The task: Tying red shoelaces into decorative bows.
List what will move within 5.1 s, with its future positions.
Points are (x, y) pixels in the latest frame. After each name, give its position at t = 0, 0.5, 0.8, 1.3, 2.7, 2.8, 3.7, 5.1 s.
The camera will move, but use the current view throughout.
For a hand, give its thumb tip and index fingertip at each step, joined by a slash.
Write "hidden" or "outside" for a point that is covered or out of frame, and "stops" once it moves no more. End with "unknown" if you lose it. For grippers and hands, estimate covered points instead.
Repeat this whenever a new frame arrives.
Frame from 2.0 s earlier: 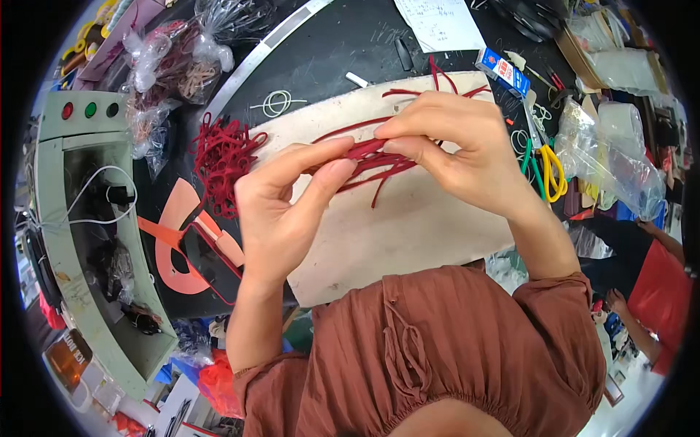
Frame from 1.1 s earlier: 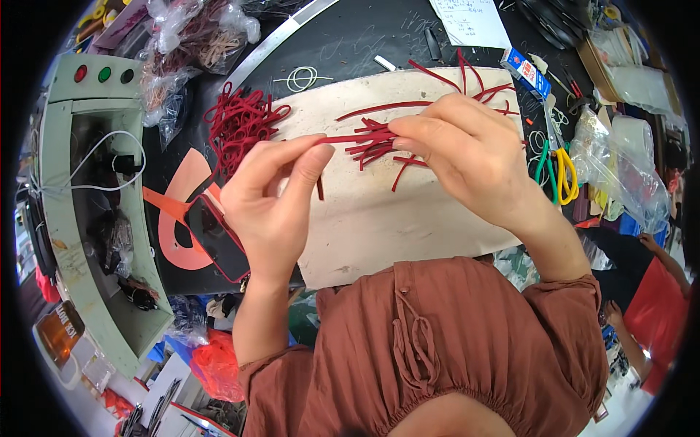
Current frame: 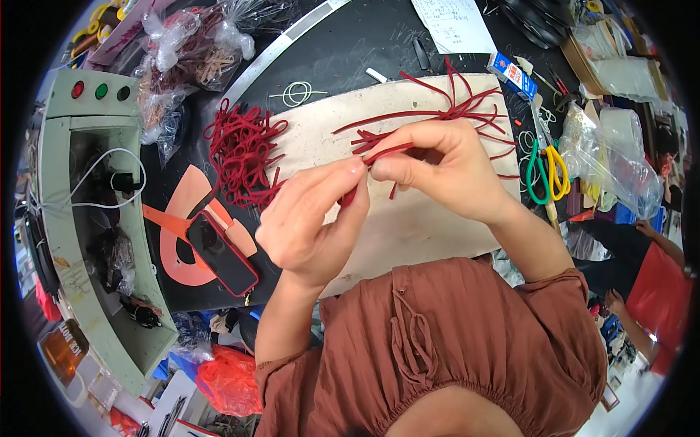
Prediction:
red shoelace: (370, 160) (363, 181) (361, 165) (375, 178) (366, 194) (367, 193) (369, 193) (364, 181)
left hand: (355, 172)/(353, 163) (347, 173)/(330, 153) (355, 184)/(341, 159) (374, 188)/(368, 184) (371, 206)/(370, 189) (366, 202)/(365, 188) (349, 185)/(336, 175) (356, 206)/(350, 170)
right hand: (384, 171)/(377, 162) (380, 178)/(380, 159) (378, 168)/(385, 153) (376, 176)/(366, 154) (377, 181)/(370, 178) (381, 180)/(371, 169) (397, 193)/(384, 184) (390, 178)/(381, 176)

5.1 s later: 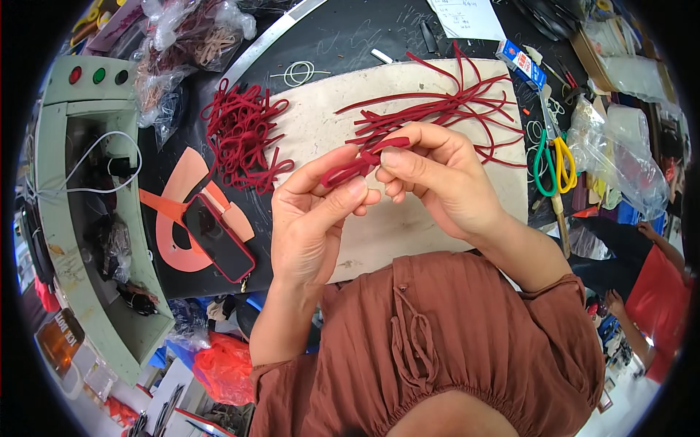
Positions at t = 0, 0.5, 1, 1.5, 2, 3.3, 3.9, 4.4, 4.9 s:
red shoelace: (367, 160) (371, 165) (371, 159) (369, 152) (364, 152) (386, 167) (388, 195) (348, 183) hidden
red shoelace: (405, 95) (405, 95) (405, 95) (405, 95) (405, 95) (405, 95) (405, 95) (405, 95) (403, 110)
left hand: (358, 186)/(352, 148) (353, 165)/(355, 151) (354, 166)/(353, 152) (356, 162)/(353, 146) (346, 153)/(348, 143) (366, 179)/(360, 152) (392, 204)/(390, 209) (345, 192)/(344, 188) (335, 125)/(348, 99)
right hand: (395, 156)/(386, 154) (391, 158)/(383, 156) (393, 152)/(383, 150) (384, 163)/(383, 159) (384, 173)/(381, 168) (400, 147)/(389, 157) (400, 189)/(400, 187) (392, 175)/(386, 170) (405, 107)/(411, 113)

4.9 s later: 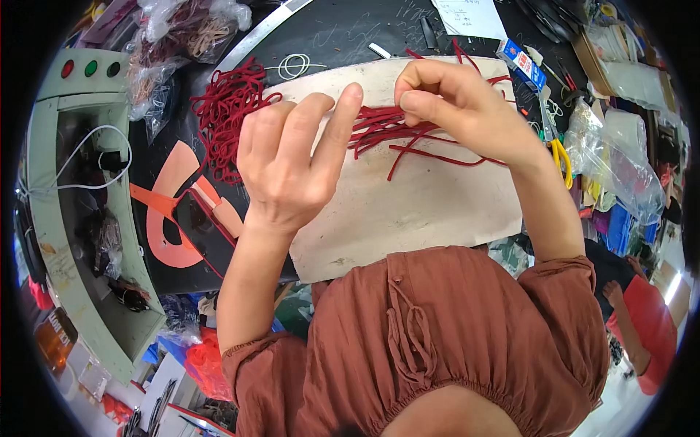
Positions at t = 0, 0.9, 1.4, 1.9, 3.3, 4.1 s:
red shoelace: (400, 107) (356, 102) (374, 118) (395, 136) (360, 137) (374, 173)
left hand: (330, 121)/(344, 94) (327, 123)/(331, 109) (362, 134)/(351, 106) (363, 156)/(364, 145) (337, 142)/(343, 126) (366, 175)/(362, 157)
right hand: (403, 104)/(408, 110) (409, 124)/(402, 110) (390, 124)/(384, 127) (407, 130)/(410, 126) (374, 183)/(364, 174) (384, 151)/(374, 146)

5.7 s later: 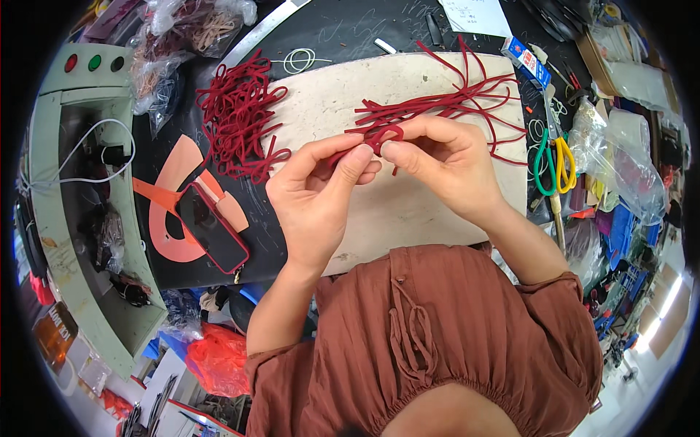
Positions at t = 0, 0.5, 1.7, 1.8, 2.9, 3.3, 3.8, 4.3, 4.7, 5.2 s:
red shoelace: (373, 145) (374, 147) (369, 136) (362, 140) (398, 184) (397, 198) (388, 173) (380, 172) (397, 197) (400, 210)
left hand: (361, 153)/(355, 136) (358, 151)/(358, 136) (331, 120)/(340, 121) (321, 123)/(332, 121) (395, 205)/(386, 205) (385, 209)/(388, 194) (381, 185)/(384, 165) (361, 163)/(371, 158) (387, 197)/(387, 196) (391, 210)/(389, 212)
right hand: (394, 148)/(387, 141) (394, 153)/(390, 144) (396, 157)/(395, 151) (394, 160)/(396, 157) (408, 186)/(416, 172) (413, 189)/(410, 199) (399, 165)/(400, 168) (398, 158)/(383, 154) (396, 179)/(394, 184) (397, 186)/(393, 197)

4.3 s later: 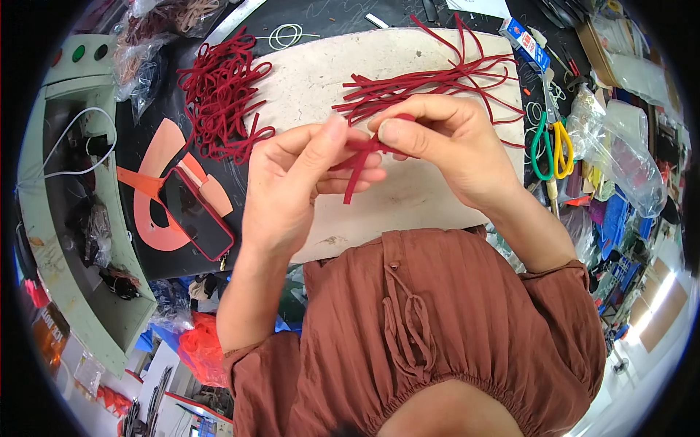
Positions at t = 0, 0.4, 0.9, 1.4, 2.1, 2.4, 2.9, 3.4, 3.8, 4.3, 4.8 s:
red shoelace: (370, 146) (389, 174) (392, 188) (402, 184) (215, 111) hidden hidden hidden hidden hidden hidden
red shoelace: hidden hidden hidden hidden hidden (391, 81) (374, 102) (350, 94) (362, 85) (393, 136) (336, 104)
left hand: (349, 137)/(360, 132) (378, 174)/(378, 173) (382, 188)/(380, 191) (392, 179)/(388, 184) (223, 100)/(213, 88) (307, 100)/(319, 81) (335, 132)/(328, 114) (330, 103)/(328, 89) (350, 100)/(341, 65) (331, 120)/(318, 103) (333, 117)/(322, 88)
right hand: (390, 131)/(374, 127) (388, 155)/(385, 160) (389, 162)/(384, 175) (395, 162)/(392, 166) (431, 80)/(428, 79) (423, 83)/(423, 83) (420, 98)/(408, 77) (384, 96)/(377, 87) (383, 91)/(371, 93) (394, 121)/(399, 109) (362, 93)/(374, 83)

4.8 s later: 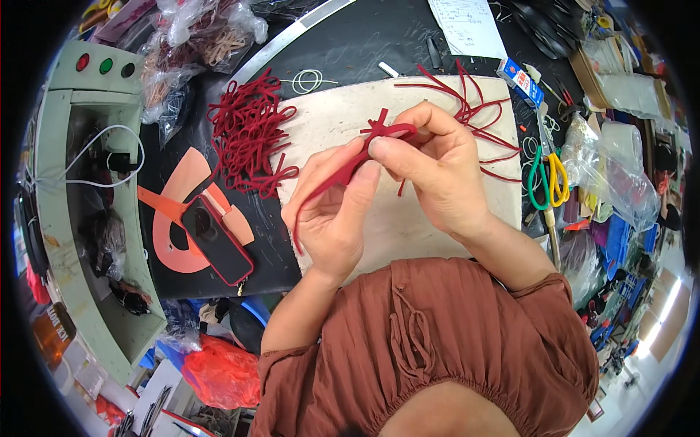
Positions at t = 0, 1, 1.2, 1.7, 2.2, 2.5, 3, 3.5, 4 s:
red shoelace: (361, 155) (371, 174) (357, 178) (345, 189) (351, 198) (352, 162) (380, 187) (385, 202) (369, 178)
left hand: (358, 165)/(349, 139) (375, 186)/(366, 169) (349, 181)/(349, 166) (324, 191)/(331, 172) (327, 197)/(339, 181) (332, 162)/(342, 145) (378, 200)/(380, 184) (373, 198)/(371, 183) (347, 189)/(345, 188)
right hand: (382, 147)/(392, 138) (393, 169)/(386, 162) (407, 162)/(399, 150) (377, 164)/(378, 157) (375, 161)/(369, 150) (376, 215)/(364, 194) (389, 179)/(386, 168) (392, 184)/(383, 178) (395, 184)/(388, 179)

